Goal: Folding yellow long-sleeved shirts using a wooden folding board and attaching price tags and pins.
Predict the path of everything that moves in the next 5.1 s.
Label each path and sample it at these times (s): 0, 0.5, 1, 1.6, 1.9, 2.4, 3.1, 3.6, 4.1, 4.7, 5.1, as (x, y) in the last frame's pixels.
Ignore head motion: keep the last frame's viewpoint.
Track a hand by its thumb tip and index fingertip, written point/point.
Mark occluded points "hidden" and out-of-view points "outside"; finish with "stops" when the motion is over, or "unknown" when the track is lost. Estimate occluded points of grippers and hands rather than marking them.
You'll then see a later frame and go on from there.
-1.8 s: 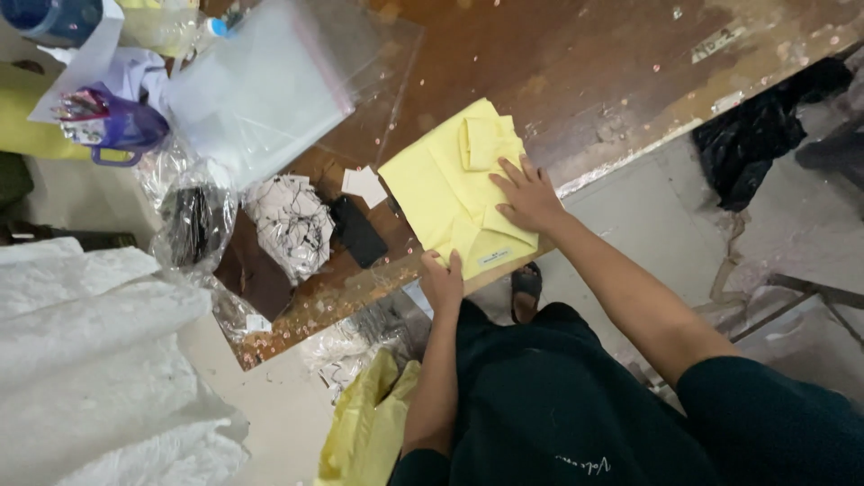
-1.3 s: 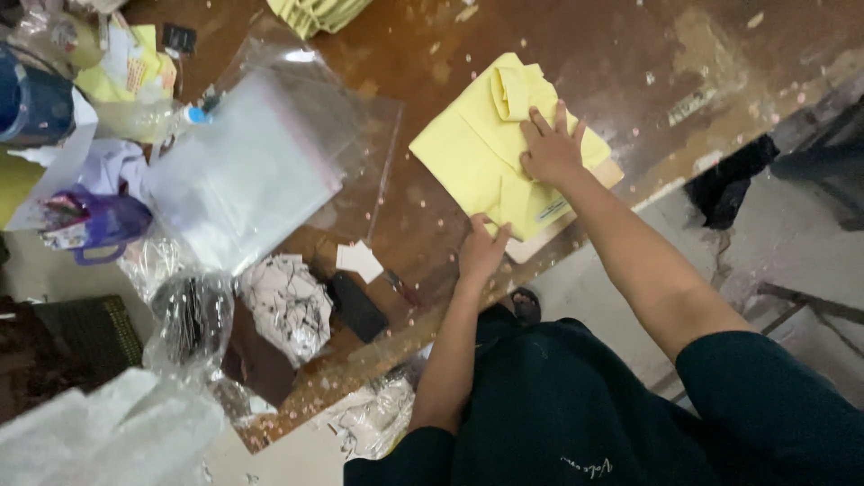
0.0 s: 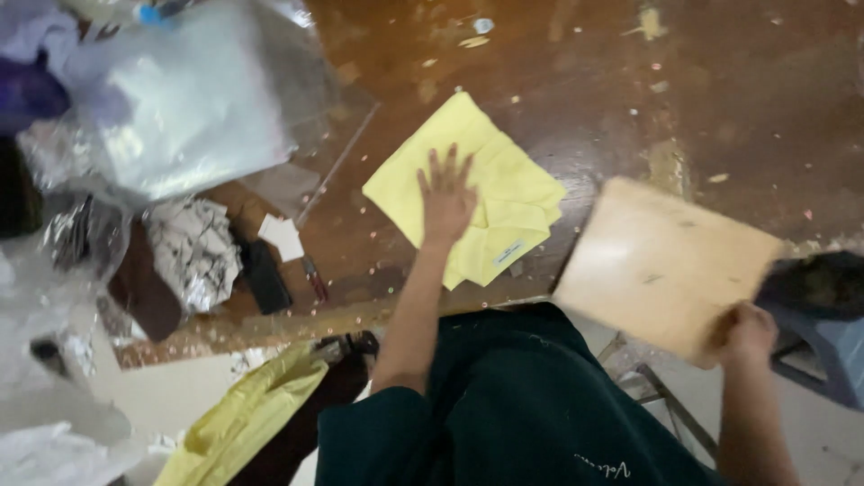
folded yellow shirt: (466, 189) (443, 210) (394, 240) (347, 241) stops
wooden folding board: (667, 270) (622, 177) stops
white price tag: hidden hidden hidden hidden hidden hidden hidden hidden (253, 226) (311, 248) (357, 266)
black string tag pin: hidden hidden hidden hidden hidden (190, 293) (358, 306) (365, 297) (372, 290) (380, 282) (385, 276)
left hand: (478, 189)/(474, 156) (472, 232)/(463, 204) (409, 273)/(401, 252) (246, 285)/(232, 277) (215, 282)/(207, 284) (191, 282)/(188, 283) (348, 304)/(348, 302) (342, 308)/(347, 310) (257, 238)/(266, 222) (240, 230)/(237, 228) (358, 274)/(354, 262)
right hand: (737, 306)/(733, 310) (484, 238)/(489, 207) (422, 273)/(424, 245) (369, 282)/(378, 258) (372, 288)/(382, 265) (376, 287)/(385, 260) (373, 311)/(368, 273) (396, 283)/(391, 294) (410, 292)/(408, 300) (460, 250)/(462, 252) (385, 278)/(388, 267)

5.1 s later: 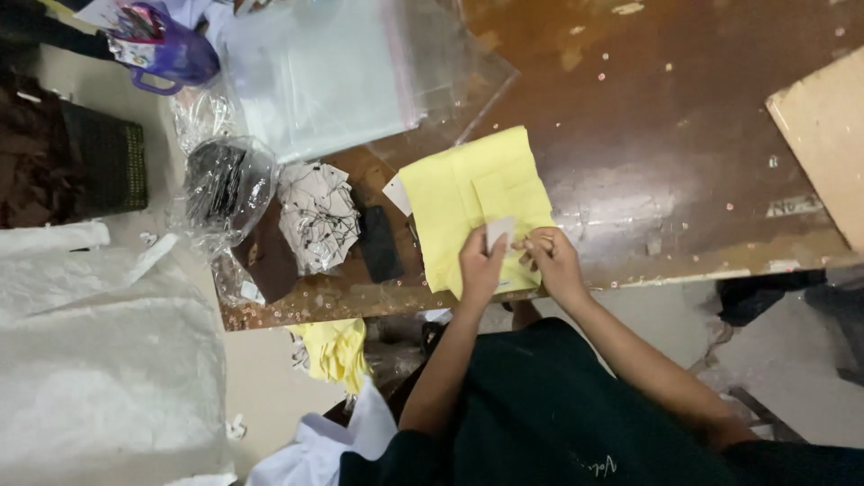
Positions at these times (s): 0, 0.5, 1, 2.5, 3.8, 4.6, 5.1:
white price tag: (499, 234) (504, 239) (506, 252) (534, 268) hidden (501, 298) (504, 333)
black string tag pin: (528, 247) (520, 223) hidden (550, 246) (510, 281) (498, 286) (491, 288)
left hand: (502, 241)/(495, 231) (511, 244)/(503, 230) (513, 262)/(512, 261) (533, 287)/(530, 275) (504, 292)/(499, 291) (496, 290)/(497, 285) (468, 260)/(470, 258)
right hand: (528, 248)/(530, 238) (522, 226)/(521, 231) (527, 251)/(521, 246) (548, 255)/(551, 244) (506, 302)/(507, 298) (500, 310)/(510, 294) (510, 327)/(506, 312)

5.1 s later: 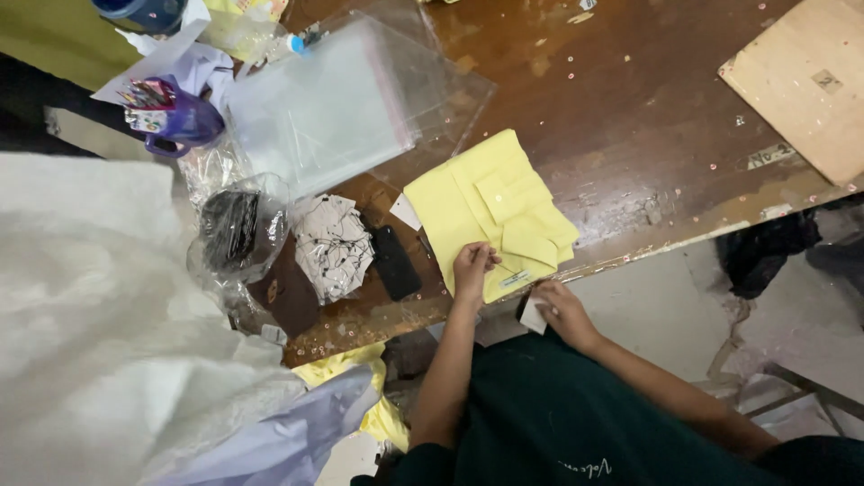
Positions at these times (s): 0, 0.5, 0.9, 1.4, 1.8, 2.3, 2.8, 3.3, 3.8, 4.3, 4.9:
white price tag: (535, 315) (532, 305) hidden hidden hidden hidden hidden hidden hidden hidden (527, 290)
left hand: (487, 248)/(487, 248) (498, 257)/(488, 235) (510, 266)/(511, 245) (510, 270)/(513, 248) (511, 271)/(514, 249) (514, 272)/(519, 250) (514, 268)/(520, 248) (517, 267)/(521, 246) (522, 259)/(526, 240) (522, 263)/(527, 242) (523, 258)/(522, 250)
right hand: (539, 307)/(533, 293) (538, 289)/(542, 284) (524, 275)/(521, 274) (518, 271)/(517, 270) (520, 272)/(519, 269) (520, 271)/(520, 269) (517, 273)/(517, 270) (523, 267)/(523, 266) (527, 264)/(527, 267) (525, 262)/(524, 264) (527, 261)/(524, 260)

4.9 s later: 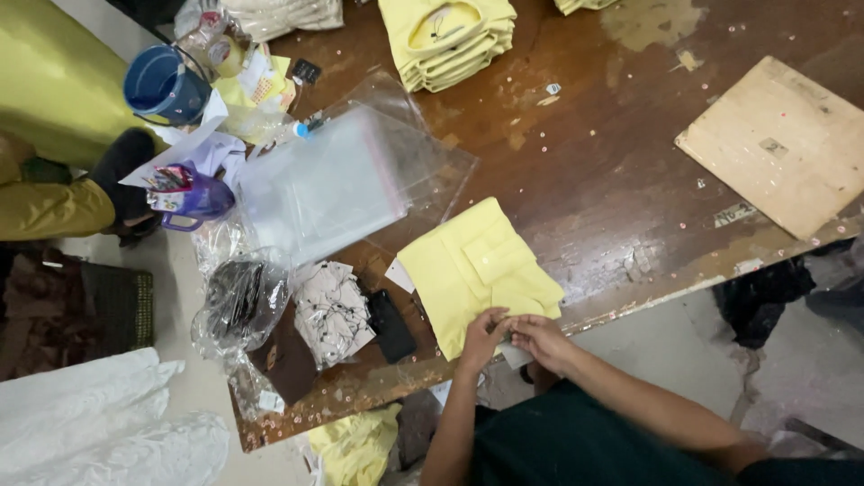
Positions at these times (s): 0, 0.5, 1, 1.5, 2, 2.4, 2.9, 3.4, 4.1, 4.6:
folded yellow shirt: (478, 275) (478, 275) (476, 282) (482, 293) (522, 273) (545, 249) (608, 213) (593, 187) stops
white price tag: (514, 355) (505, 332) (495, 308) (508, 311) (546, 295) (570, 274) (633, 236) (618, 210) (619, 215) (618, 217)
black string tag pin: hidden hidden hidden (502, 336) (534, 319) (557, 301) (632, 258) (617, 233) stops
left hand: (508, 324)/(507, 316) (513, 326)/(514, 320) (460, 323)/(451, 315) (461, 326)/(435, 325) (486, 296)/(470, 287) (505, 272)/(496, 270) (576, 239)/(547, 244) (568, 214)/(542, 224) (592, 219)/(551, 207) (588, 218)/(548, 208)
right hand: (512, 326)/(510, 325) (519, 352)/(525, 353) (496, 288)/(495, 272) (524, 281)/(530, 272) (551, 260)/(561, 261) (581, 238)/(592, 238) (647, 201)/(655, 197) (644, 179)/(655, 181) (644, 184)/(653, 187) (637, 188)/(648, 190)

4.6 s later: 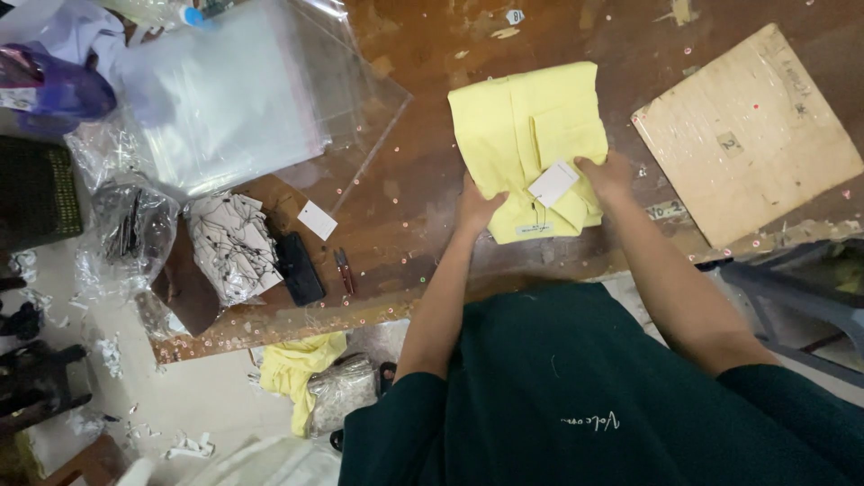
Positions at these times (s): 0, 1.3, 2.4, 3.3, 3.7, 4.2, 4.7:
folded yellow shirt: (529, 149) outside outside outside stops
white price tag: (552, 184) outside outside stops
black string tag pin: (539, 213) outside hidden hidden hidden hidden hidden
left hand: (508, 191)/(474, 167) outside outside (525, 237)/(526, 208) (528, 259)/(533, 227) (535, 355)/(571, 336) (519, 344)/(543, 313)
right hand: (577, 157)/(591, 159) outside outside (526, 254)/(523, 222) (526, 258)/(530, 231) (535, 347)/(558, 332) (509, 335)/(528, 314)

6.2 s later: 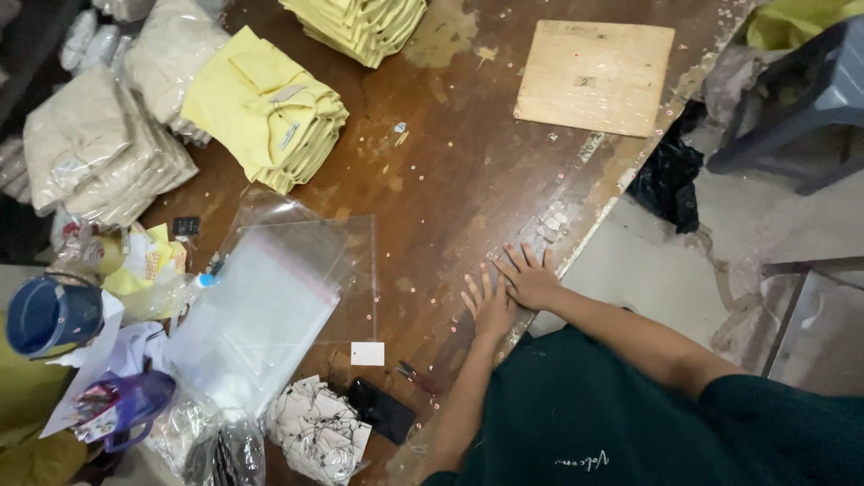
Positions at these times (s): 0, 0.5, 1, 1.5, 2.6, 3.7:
yellow long-sleeved shirt: hidden hidden hidden hidden outside (721, 334)
left hand: (512, 295)/(501, 270) (514, 294)/(502, 267) (517, 291)/(505, 265) (635, 277)/(632, 246) outside (622, 324)/(614, 329)
right hand: (507, 287)/(495, 262) (510, 287)/(501, 264) (517, 288)/(507, 264) (620, 298)/(618, 263) outside (777, 367)/(761, 373)

